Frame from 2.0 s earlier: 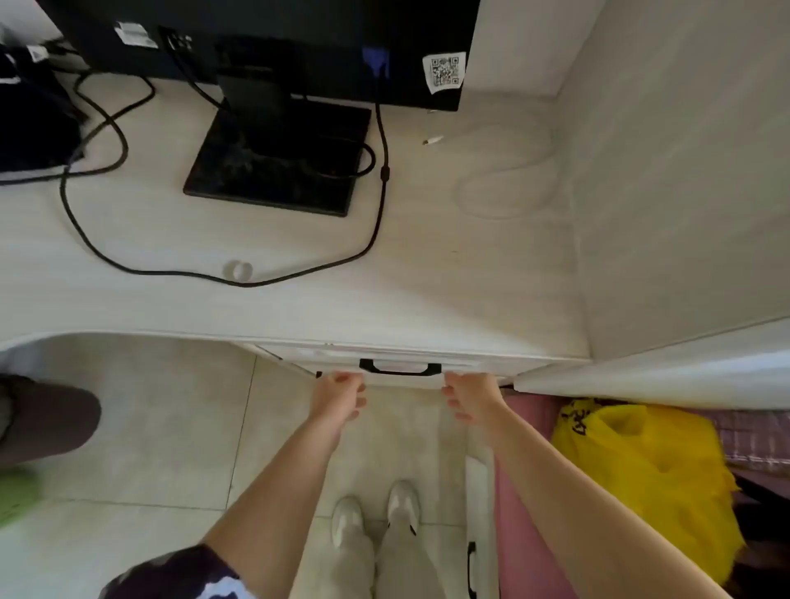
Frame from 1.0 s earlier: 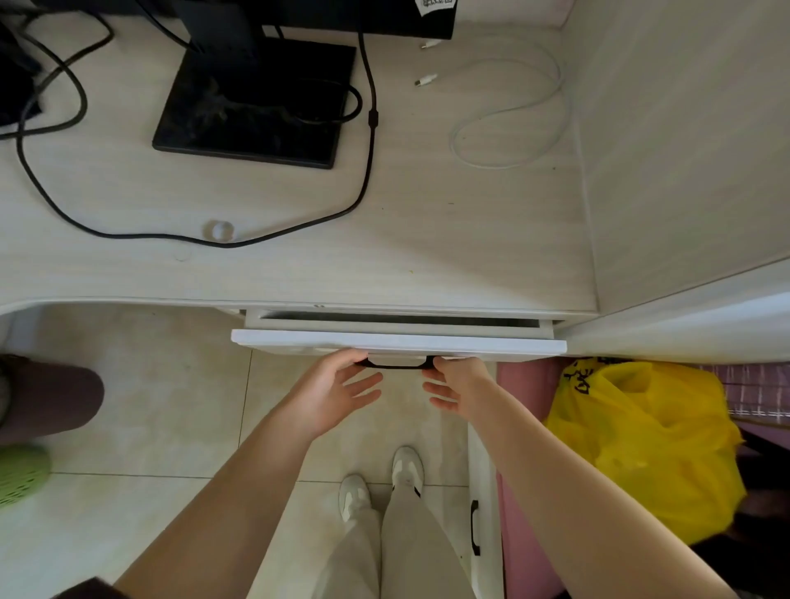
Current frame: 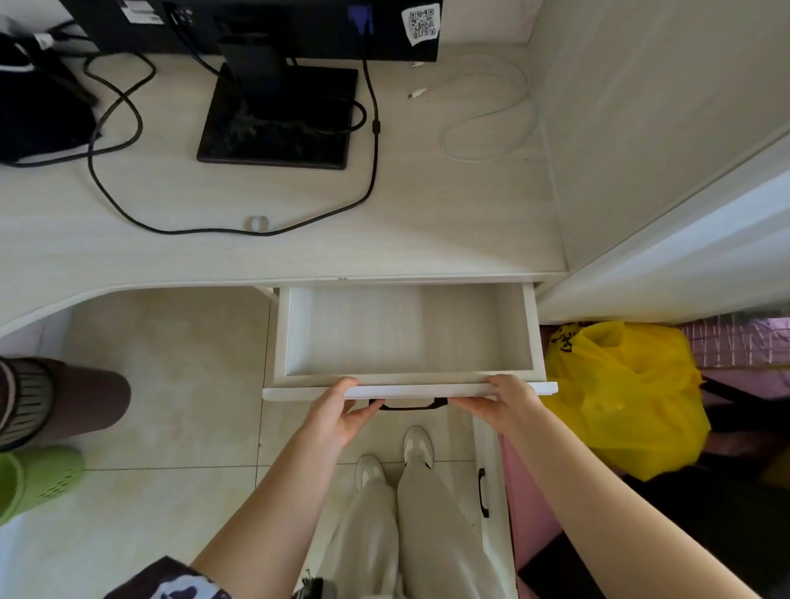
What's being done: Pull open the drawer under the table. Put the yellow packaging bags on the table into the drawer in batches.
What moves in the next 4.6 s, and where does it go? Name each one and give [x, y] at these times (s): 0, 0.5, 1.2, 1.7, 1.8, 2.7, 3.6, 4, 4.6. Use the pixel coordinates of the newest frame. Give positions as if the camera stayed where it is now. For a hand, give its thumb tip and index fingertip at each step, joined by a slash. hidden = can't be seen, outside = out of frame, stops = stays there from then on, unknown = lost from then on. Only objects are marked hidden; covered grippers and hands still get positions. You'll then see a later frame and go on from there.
white drawer with black handle: [409, 338] [408, 363] [425, 342] [425, 342] [425, 342] hidden hidden hidden hidden
left hand: [366, 382]/[359, 384] [360, 443]/[356, 443] [250, 482]/[257, 469] outside outside outside outside outside outside
right hand: [482, 384]/[486, 381] [486, 446]/[486, 440] [349, 439]/[360, 414] [49, 461]/[75, 426] outside/[15, 419] outside outside outside outside

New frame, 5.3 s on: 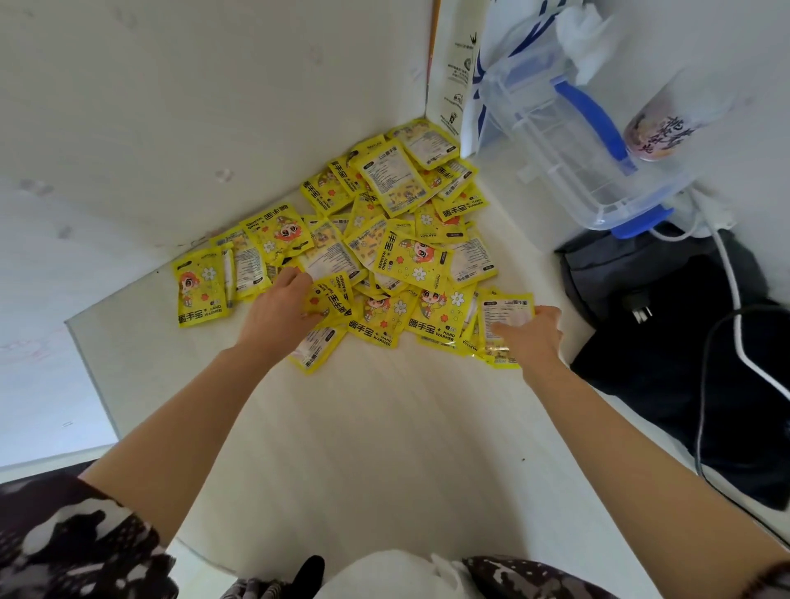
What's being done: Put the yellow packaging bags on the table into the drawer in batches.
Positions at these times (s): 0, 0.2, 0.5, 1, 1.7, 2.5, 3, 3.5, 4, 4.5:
bunch of yellow packets: [323, 300] [312, 316] [297, 357] [279, 360] [298, 334] [306, 346] [337, 443] [374, 580] outside outside
bunch of yellow packets: [506, 327] [513, 331] [507, 339] [501, 309] [466, 317] [459, 317] [489, 431] outside outside outside
left hand: [322, 314]/[305, 293] [319, 324]/[299, 292] [311, 348]/[288, 334] [292, 345]/[277, 342] [306, 319]/[303, 322] [308, 341]/[307, 339] [338, 443]/[333, 420] [376, 587]/[373, 552] outside outside
right hand: [494, 326]/[534, 313] [500, 329]/[525, 328] [510, 333]/[515, 330] [513, 303]/[508, 300] [476, 309]/[469, 302] [472, 311]/[471, 306] [507, 417]/[500, 406] [554, 589]/[552, 582] outside outside

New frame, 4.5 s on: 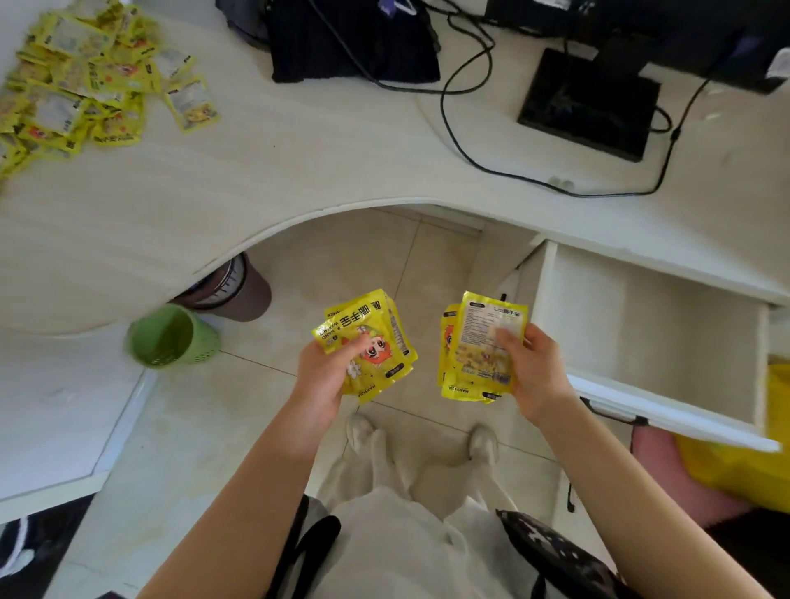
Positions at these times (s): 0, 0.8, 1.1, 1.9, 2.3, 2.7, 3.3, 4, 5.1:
bunch of yellow packets: [367, 343] [584, 337] [579, 328] [563, 338] [567, 339] [567, 339] [567, 339] hidden hidden
bunch of yellow packets: [484, 347] [681, 349] [656, 336] [617, 352] [616, 352] [616, 352] [616, 352] hidden hidden
bunch of yellow packets: [7, 154] [7, 154] [7, 154] [7, 154] [7, 154] [7, 154] [7, 154] [7, 154] outside
left hand: [371, 340]/[367, 329] [598, 335]/[585, 324] [590, 321]/[578, 314] [561, 338]/[550, 329] [575, 345]/[563, 330] [537, 377]/[537, 370] [320, 406]/[320, 394] [134, 275]/[135, 269] outside
right hand: [496, 334]/[491, 326] [685, 342]/[680, 334] [660, 331]/[658, 324] [639, 359]/[628, 357] [660, 359]/[647, 348] [609, 380]/[594, 363] [389, 351]/[380, 333] [204, 209]/[203, 202] [180, 94]/[200, 77]

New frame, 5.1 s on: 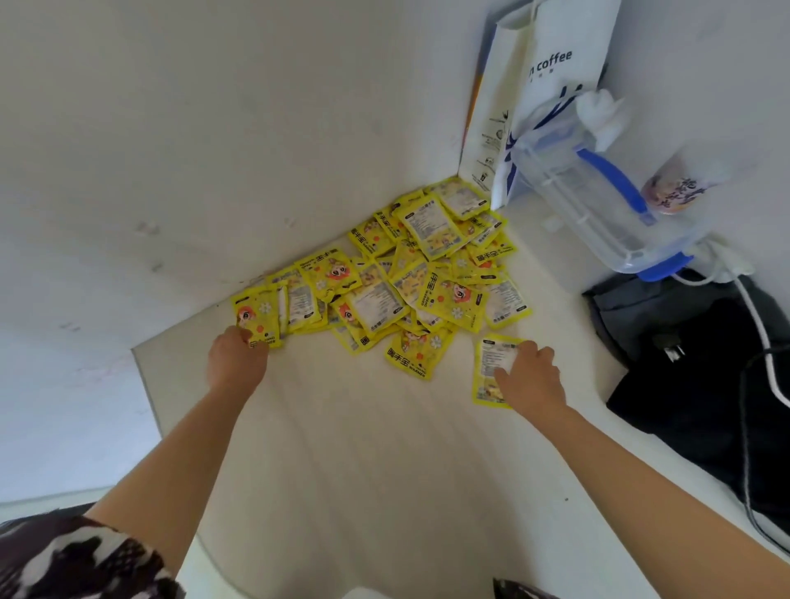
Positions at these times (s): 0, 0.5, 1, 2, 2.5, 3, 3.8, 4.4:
bunch of yellow packets: [258, 317] [260, 315] [265, 352] [322, 268] [335, 268] [284, 298] [253, 317] [259, 343]
bunch of yellow packets: [500, 371] [497, 371] [497, 368] [450, 297] [451, 304] [445, 305] [435, 292] [453, 316]
left hand: [257, 346]/[246, 338] [273, 325]/[231, 312] [277, 350]/[252, 345] [332, 267]/[320, 263] [344, 264]/[332, 264] [291, 292]/[268, 283] [263, 313]/[246, 309] [263, 340]/[251, 337]
right hand: [498, 370]/[526, 356] [487, 364]/[519, 346] [489, 359]/[514, 341] [455, 279]/[468, 285] [451, 297]/[458, 282] [448, 302]/[463, 302] [436, 285]/[452, 284] [448, 309]/[452, 300]

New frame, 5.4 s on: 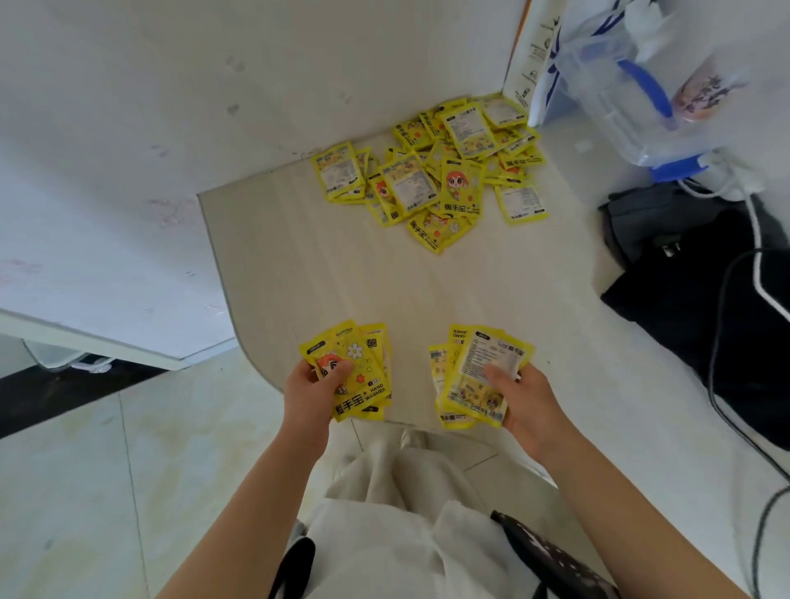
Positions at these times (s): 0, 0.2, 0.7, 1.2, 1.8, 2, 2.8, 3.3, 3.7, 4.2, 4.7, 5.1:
bunch of yellow packets: [349, 369] [343, 397] [302, 498] outside outside outside outside outside outside stops
bunch of yellow packets: [481, 375] [473, 411] [459, 539] outside outside outside outside outside outside stops
left hand: [351, 365]/[344, 355] [346, 395]/[339, 382] [302, 501]/[305, 474] outside outside outside outside outside outside outside outside outside
right hand: [486, 368]/[481, 357] [478, 406]/[476, 396] [457, 560]/[462, 545] outside outside outside outside outside outside outside outside outside

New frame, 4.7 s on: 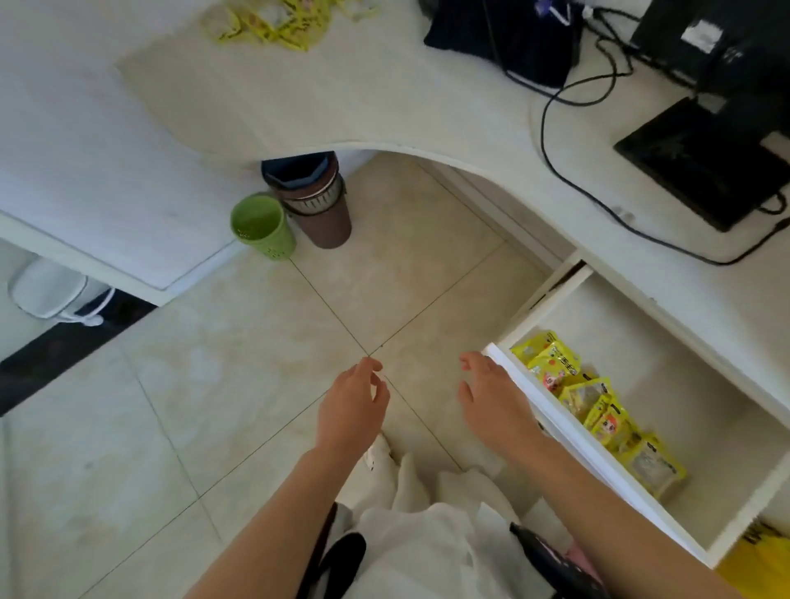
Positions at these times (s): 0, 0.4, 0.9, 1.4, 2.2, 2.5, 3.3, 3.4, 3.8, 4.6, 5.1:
bunch of yellow packets: [215, 20] [215, 20] [215, 20] [215, 20] [215, 20] [215, 20] [212, 23] [212, 27] [209, 6] [221, 17] [221, 19]
bunch of yellow packets: [268, 9] [268, 9] [268, 9] [268, 9] [268, 9] [268, 9] [266, 9] [268, 6] outside [312, 4] [306, 2]
left hand: [382, 375]/[383, 363] [255, 322]/[258, 309] [217, 192]/[215, 185] [208, 88]/[207, 85] [197, 29]/[198, 32] [196, 13]/[195, 21] [219, 27]/[193, 26] [217, 28]/[191, 29] [212, 14]/[205, 12] [231, 23]/[213, 23] [229, 21]/[216, 26]
right hand: [466, 380]/[462, 355] [363, 314]/[366, 296] [300, 169]/[302, 158] [282, 62]/[283, 57] [265, 3]/[271, 5] outside [263, 11]/outside [267, 7]/[280, 1] outside outside/[327, 1] outside

